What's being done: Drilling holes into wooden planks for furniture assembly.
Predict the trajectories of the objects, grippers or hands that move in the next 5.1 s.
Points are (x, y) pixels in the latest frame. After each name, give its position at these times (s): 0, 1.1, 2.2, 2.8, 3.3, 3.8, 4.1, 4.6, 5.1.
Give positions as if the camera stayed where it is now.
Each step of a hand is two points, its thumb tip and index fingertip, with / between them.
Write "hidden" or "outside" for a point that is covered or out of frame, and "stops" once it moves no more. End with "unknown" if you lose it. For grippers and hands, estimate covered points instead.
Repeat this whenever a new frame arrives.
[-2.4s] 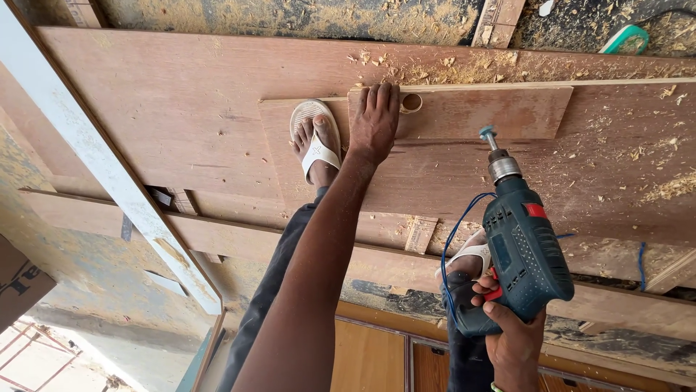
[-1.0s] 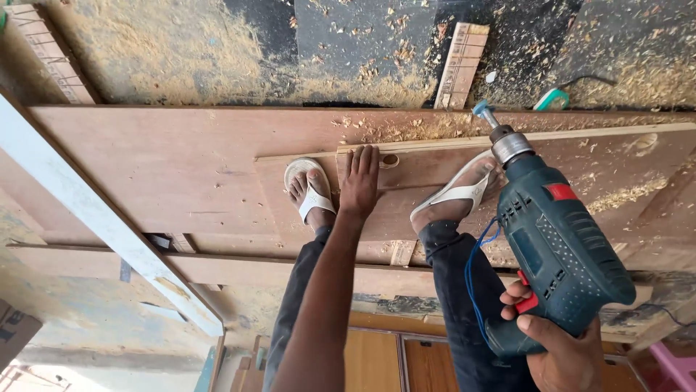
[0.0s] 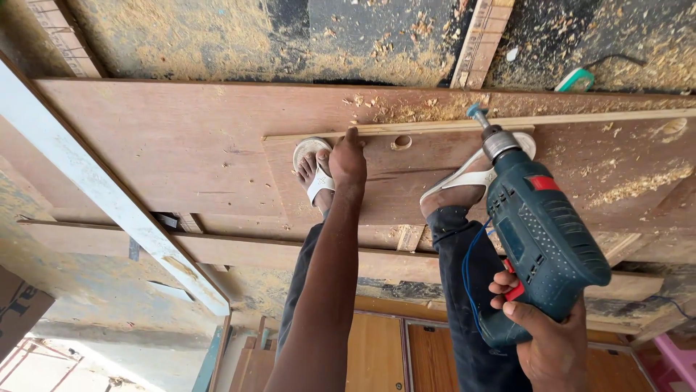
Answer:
teal electric drill: (541, 231) (518, 206) (416, 210) (422, 208) (421, 206) (424, 210) (420, 210) (420, 204) (418, 197)
left hand: (359, 143)/(354, 133) (337, 139)/(334, 126) (419, 174)/(426, 185) (429, 184)/(429, 187) (430, 180)/(427, 188) (432, 184)/(425, 186) (426, 181)/(428, 188) (420, 178)/(430, 181) (409, 182)/(430, 180)
right hand: (507, 304)/(526, 260) (512, 284)/(525, 236) (435, 266)/(437, 201) (426, 256)/(449, 193) (429, 253)/(449, 189) (426, 253)/(453, 194) (431, 255)/(447, 191) (447, 246)/(442, 181) (459, 218)/(424, 177)

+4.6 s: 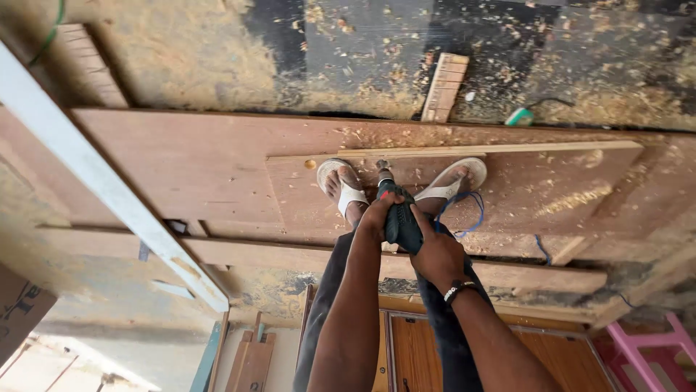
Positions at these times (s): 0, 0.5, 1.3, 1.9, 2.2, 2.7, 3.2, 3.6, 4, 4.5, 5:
teal electric drill: (400, 220) (399, 215) (400, 221) (404, 219) (402, 219) (398, 210) (403, 203) (418, 231) (461, 207) (454, 211) (465, 214)
narrow plywood template strip with a hole: (415, 169) (415, 169) (415, 169) (415, 169) (415, 169) (415, 169) (415, 169) (415, 169) (416, 173) (408, 170) (406, 183)
left hand: (400, 199)/(409, 201) (392, 202)/(409, 200) (400, 194)/(411, 198) (403, 194)/(411, 199) (400, 194)/(409, 198) (394, 191)/(406, 192) (397, 194)/(408, 200) (407, 199)/(415, 202) (354, 183)/(349, 160) (365, 187)/(362, 162) (368, 162)/(373, 155)
right hand: (419, 253)/(416, 204) (427, 232)/(403, 201) (413, 247)/(407, 201) (418, 252)/(412, 201) (418, 251)/(409, 199) (422, 244)/(400, 197) (423, 236)/(397, 198) (441, 274)/(424, 218) (440, 248)/(463, 215) (436, 252)/(457, 221) (443, 255)/(467, 224)

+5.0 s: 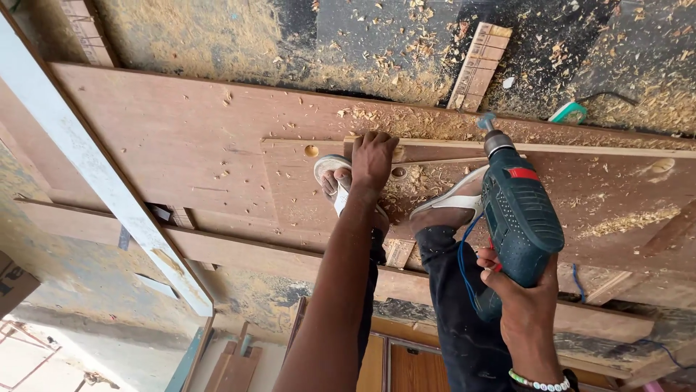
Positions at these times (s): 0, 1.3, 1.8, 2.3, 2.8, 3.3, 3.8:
teal electric drill: (520, 212) (538, 257) (506, 343) (505, 325) (541, 365) outside outside
narrow plywood template strip with a hole: (433, 174) (460, 173) (495, 184) (560, 156) (649, 212) outside hidden
left hand: (387, 145)/(394, 137) (370, 158)/(376, 141) (319, 183)/(318, 169) (427, 143)/(428, 93) (445, 212)/(474, 168) outside outside
right hand: (484, 268)/(521, 227) (487, 298)/(530, 271) (449, 370)/(494, 348) (461, 355)/(490, 336) (502, 388)/(532, 373) outside outside

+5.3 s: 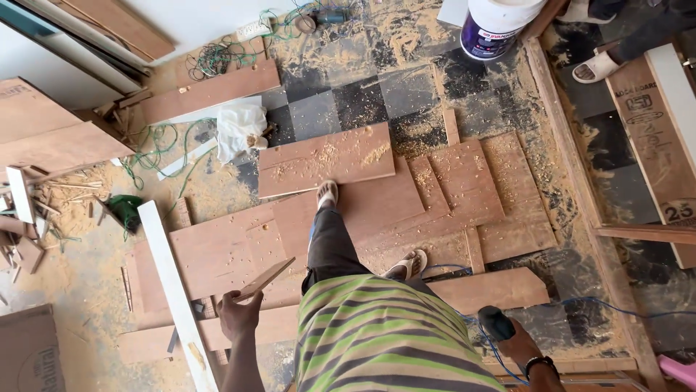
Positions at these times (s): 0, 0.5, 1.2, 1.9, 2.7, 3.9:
teal electric drill: (495, 323) (494, 298) (446, 243) (452, 217) (410, 215) (463, 190)
narrow plywood template strip with a hole: (264, 280) (280, 234) (333, 169) (319, 197) (307, 220) (372, 180)
left hand: (260, 293)/(237, 293) (268, 250)/(248, 248) (327, 197)/(310, 196) unknown
right hand: (497, 345)/(505, 319) (492, 318)/(503, 295) (444, 253)/(457, 239) (442, 227)/(457, 211) (402, 220)/(404, 194) (457, 206)/(460, 189)

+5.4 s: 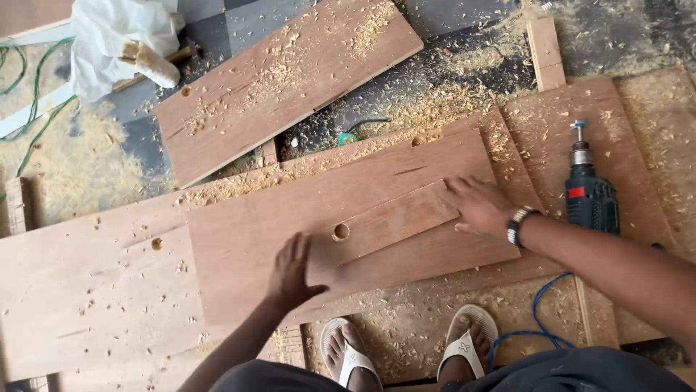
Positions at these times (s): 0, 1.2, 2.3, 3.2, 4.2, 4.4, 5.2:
narrow plywood template strip with a hole: (389, 220) (448, 151) (438, 150) (441, 149) (432, 144) stops
left hand: (324, 288)/(303, 232) (381, 190)/(371, 144) (375, 174)/(366, 150) (376, 173)/(366, 153) (367, 171)/(359, 150) (365, 168)/(360, 151) (366, 164)/(359, 149)
right hand: (457, 229)/(442, 186) (506, 162)/(496, 114) (455, 143)/(457, 134) (458, 146)/(458, 138) (448, 136)/(448, 132) stops

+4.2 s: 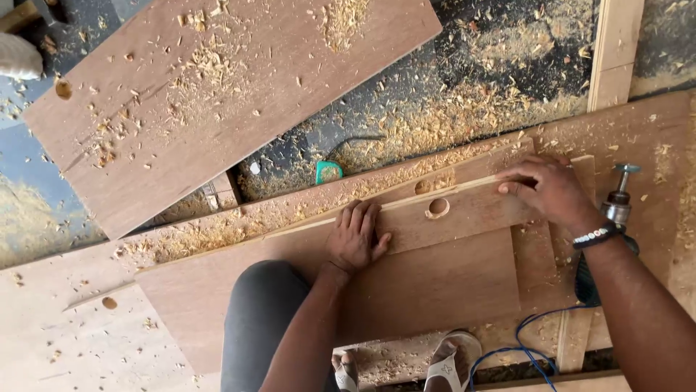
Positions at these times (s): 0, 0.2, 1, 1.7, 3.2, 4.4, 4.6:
teal electric drill: (607, 253) (607, 253) (607, 253) (607, 253) (632, 266) (604, 377) (621, 327)
narrow plywood template strip with a hole: (478, 207) (476, 209) (476, 208) (484, 208) (513, 209) (498, 193) (496, 193)
left hand: (387, 234)/(375, 204) (385, 232)/(375, 204) (386, 229)/(375, 204) (389, 228)/(378, 202) (410, 235)/(391, 204) (402, 218)/(386, 178) (402, 216)/(386, 177)
right hand: (500, 190)/(500, 179) (498, 191)/(498, 180) (499, 190)/(497, 180) (471, 203)/(465, 183) (600, 262)/(658, 232) outside/(601, 342) (604, 345)/(615, 282)

